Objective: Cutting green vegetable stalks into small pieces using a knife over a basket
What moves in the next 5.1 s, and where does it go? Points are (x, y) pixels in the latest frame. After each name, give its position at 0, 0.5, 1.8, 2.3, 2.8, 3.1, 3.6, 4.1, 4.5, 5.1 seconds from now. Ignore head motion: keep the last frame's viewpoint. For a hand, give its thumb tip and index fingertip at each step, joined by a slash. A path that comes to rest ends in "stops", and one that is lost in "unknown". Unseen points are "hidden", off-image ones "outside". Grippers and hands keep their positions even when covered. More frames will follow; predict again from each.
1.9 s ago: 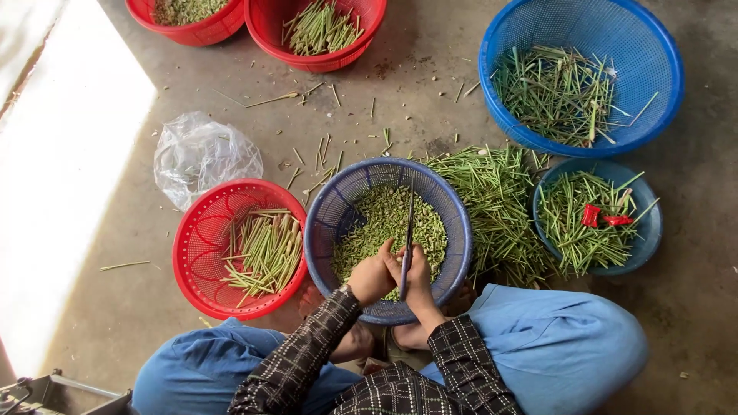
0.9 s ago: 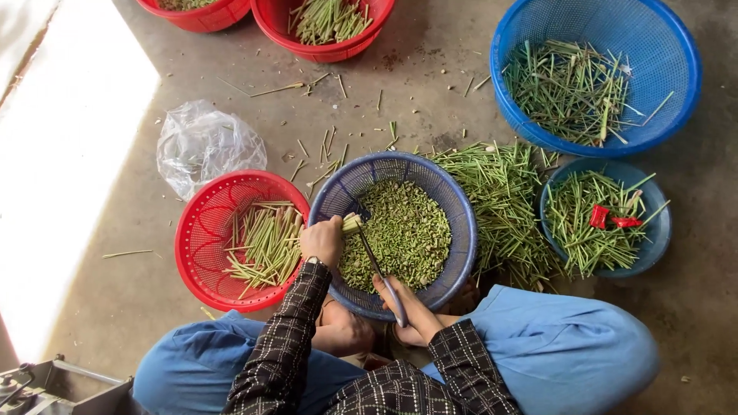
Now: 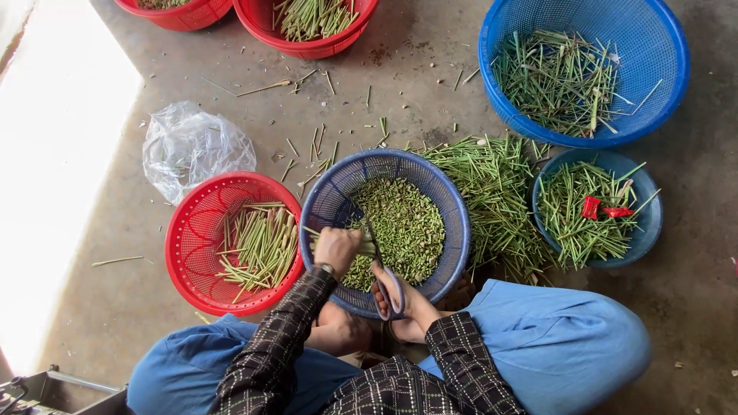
scissors with purple handles: (381, 265) (382, 261) (379, 268) (380, 272) (368, 264) (373, 270) (376, 277) (404, 249) (404, 242) (414, 231)
bunch of green stalks: (346, 242) (342, 229) (350, 244) (342, 239) (337, 239) (345, 243) (346, 248) (344, 226) (357, 237) (372, 243)
left hand: (349, 241)/(352, 243) (340, 227)/(341, 230) (356, 244)/(358, 243) (343, 235)/(344, 237) (340, 232)/(343, 237) (354, 236)/(354, 238) (356, 249)/(356, 249) (356, 209)/(365, 210) (368, 220)/(373, 216) (381, 248)/(370, 221)
right hand: (375, 260)/(374, 294) (382, 259)/(379, 288) (369, 278)/(367, 294) (373, 283)/(377, 295) (371, 264)/(367, 296) (366, 274)/(365, 296) (365, 284)/(364, 300) (390, 247)/(384, 271) (384, 236)/(375, 241) (375, 246)/(394, 238)

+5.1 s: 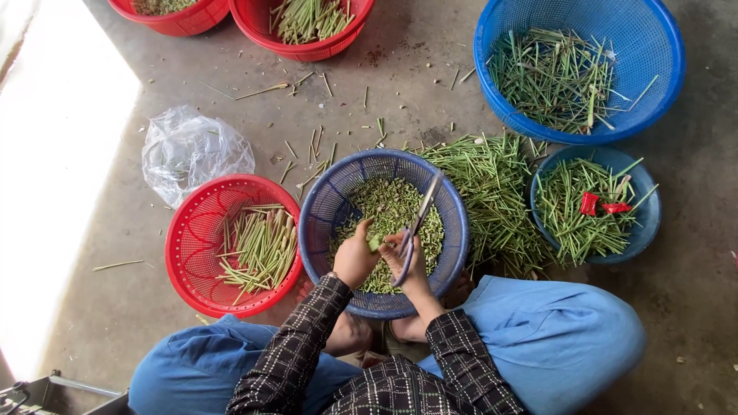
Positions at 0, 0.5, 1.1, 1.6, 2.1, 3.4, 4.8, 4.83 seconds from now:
scissors with purple handles: (414, 231) (412, 231) (373, 264) (377, 262) (379, 263) (368, 266) stops
bunch of green stalks: (372, 243) (380, 263) (339, 221) (355, 238) (355, 239) (344, 227) stops
left hand: (381, 248)/(370, 221) (384, 277)/(379, 272) (323, 224)/(327, 210) (339, 238)/(349, 229) (353, 250)/(348, 243) (337, 225)/(334, 232) stops
right hand: (375, 246)/(394, 237) (396, 240)/(403, 239) (378, 268)/(370, 290) (375, 265)/(372, 288) (368, 270)/(378, 289) (371, 266)/(369, 299) stops

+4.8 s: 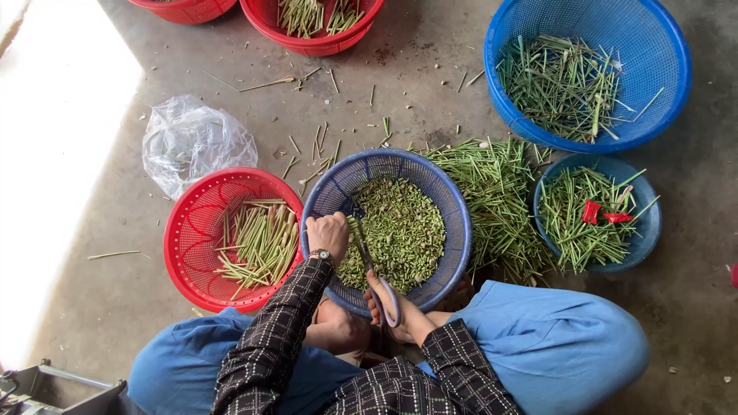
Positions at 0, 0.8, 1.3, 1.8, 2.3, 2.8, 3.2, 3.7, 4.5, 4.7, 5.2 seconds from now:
scissors with purple handles: (369, 267) (372, 278) (391, 263) (405, 223) (412, 226) (422, 253) (413, 264) (410, 278) (417, 270) (411, 269) (408, 280)
bunch of green stalks: (345, 226) (356, 242) (367, 250) (388, 253) (388, 253) (370, 224) (373, 240) (372, 247) (373, 235) (376, 247) (370, 251)
left hand: (337, 226)/(338, 228) (349, 242)/(351, 245) (365, 251)/(365, 252) (399, 256)/(395, 231) (396, 260)/(381, 262) (370, 232)/(368, 238) (380, 243)/(369, 254) (380, 254)/(368, 265) (376, 236)/(369, 247) (387, 255)/(369, 261) (381, 258)/(372, 270)
right hand: (373, 267)/(368, 297) (366, 293)/(367, 303) (382, 267)/(384, 283) (381, 239)/(395, 239) (392, 232)/(402, 234) (412, 271)/(421, 269) (400, 273)/(413, 266) (413, 283)/(413, 298) (406, 278)/(420, 277) (399, 279)/(414, 272) (404, 294)/(418, 297)

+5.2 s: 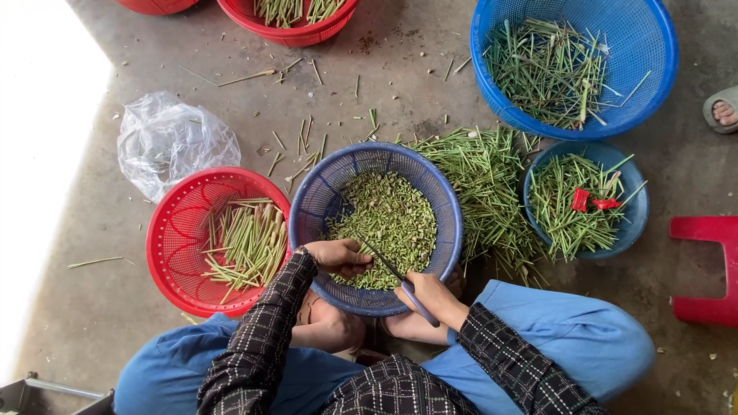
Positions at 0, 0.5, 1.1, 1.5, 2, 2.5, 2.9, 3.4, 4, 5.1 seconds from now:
scissors with purple handles: (400, 278) (397, 277) (397, 266) (398, 275) (395, 275) (400, 263) (394, 267) stops
bunch of green stalks: (361, 250) (363, 254) (360, 246) (358, 244) (362, 253) (356, 231) (359, 243) stops
left hand: (372, 256)/(363, 269) (377, 261)/(367, 273) (376, 255)/(356, 263) (371, 257)/(349, 262) (378, 264)/(367, 278) (362, 233)/(357, 240) (369, 253)/(354, 260) (371, 254)/(361, 270) (368, 243)/(362, 251) (366, 254)/(362, 259)
right hand: (396, 292)/(410, 295) (391, 287)/(405, 295) (384, 278)/(403, 269) (387, 287)/(408, 292) (383, 289)/(404, 289) (389, 272)/(409, 268) (381, 279)/(403, 277) (381, 283)/(403, 282) (384, 273)/(403, 266) (381, 277)/(401, 268)

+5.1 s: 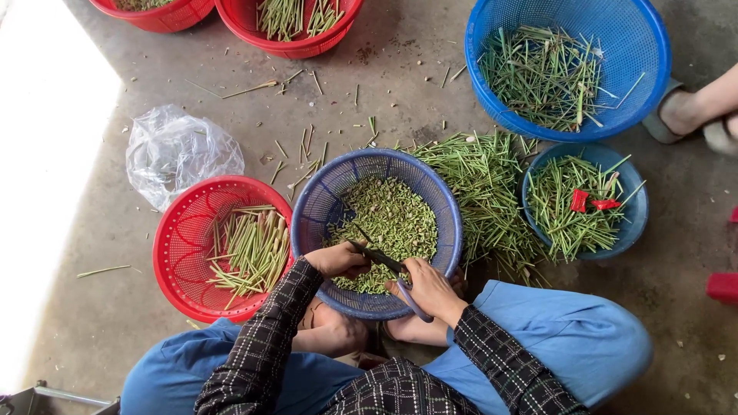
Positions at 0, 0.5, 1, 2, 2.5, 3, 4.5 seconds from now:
scissors with purple handles: (394, 269) (395, 270) (390, 269) (395, 268) (411, 250) (404, 250) (427, 241)
left hand: (368, 259)/(364, 264) (361, 249)/(352, 259) (368, 259)/(357, 277) (363, 252)/(361, 257) (348, 247)/(351, 246) (373, 231)/(367, 228) (381, 276)/(367, 234)
right hand: (384, 281)/(404, 272) (386, 283)/(412, 286) (381, 286)/(407, 284) (384, 280)/(405, 273) (402, 262)/(422, 270) (394, 262)/(412, 271) (410, 239)/(425, 264)

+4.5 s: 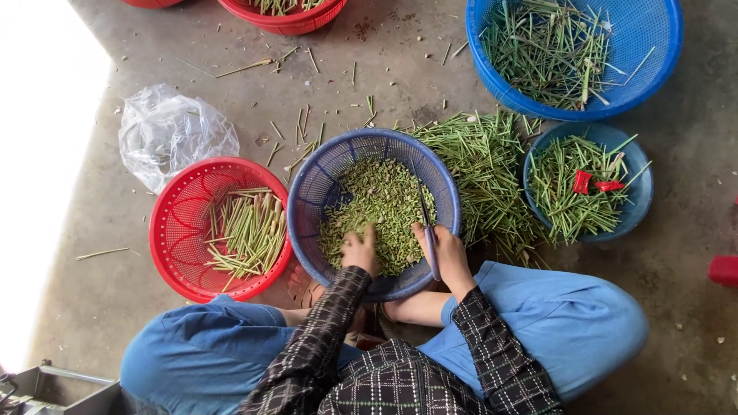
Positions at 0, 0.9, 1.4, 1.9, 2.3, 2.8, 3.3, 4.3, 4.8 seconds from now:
scissors with purple handles: (428, 228) (422, 228) (445, 226) (401, 237) (396, 237) (401, 235) (400, 237) (399, 239) (390, 239)
bunch of pale green stalks: (244, 228) (244, 228) (244, 228) (244, 228) (244, 228) (244, 228) (244, 228) (259, 224) (214, 224)
left hand: (382, 264)/(367, 221) (351, 228)/(340, 211) (398, 223)/(400, 221) (377, 218)/(378, 216) (365, 215)/(366, 216) (275, 216)/(265, 208) (255, 250)/(227, 256) (282, 234)/(272, 230) (242, 222)/(232, 223)
right hand: (410, 226)/(425, 251) (407, 225)/(416, 246) (434, 222)/(436, 243) (391, 249)/(412, 256) (391, 253)/(404, 258) (386, 247)/(405, 264) (388, 244)/(407, 262) (387, 249)/(408, 264) (378, 250)/(400, 263)

